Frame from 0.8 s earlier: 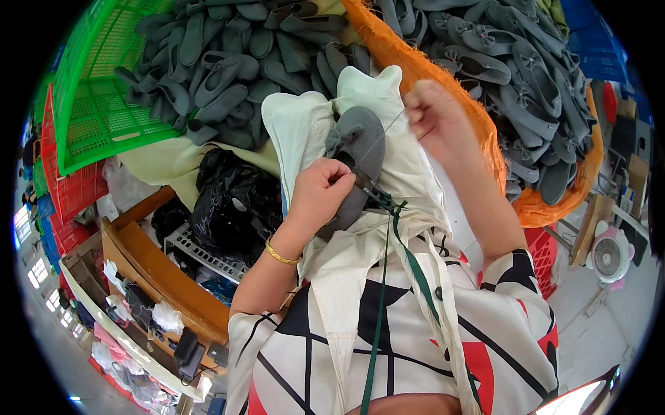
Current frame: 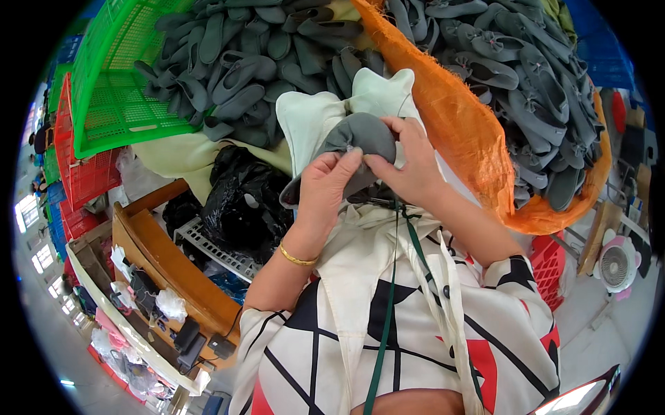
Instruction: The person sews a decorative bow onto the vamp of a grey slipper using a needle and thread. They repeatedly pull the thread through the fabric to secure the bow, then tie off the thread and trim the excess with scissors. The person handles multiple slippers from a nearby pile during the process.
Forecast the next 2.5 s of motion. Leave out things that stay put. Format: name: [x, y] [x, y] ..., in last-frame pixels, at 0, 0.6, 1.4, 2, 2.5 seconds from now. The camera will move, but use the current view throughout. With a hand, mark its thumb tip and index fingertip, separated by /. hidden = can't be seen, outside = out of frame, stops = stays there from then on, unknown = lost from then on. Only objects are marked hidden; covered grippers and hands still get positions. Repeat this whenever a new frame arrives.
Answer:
grey slipper with bow: [341, 162] [329, 185] [397, 61] hidden hidden
left hand: [350, 152]/[359, 162] [357, 182]/[359, 178] [355, 145]/[352, 132] [346, 161]/[349, 148] [333, 172]/[328, 156]
right hand: [371, 158]/[380, 122] [361, 147]/[368, 141] [459, 76]/[445, 73] [437, 111]/[427, 117] [362, 156]/[365, 148]

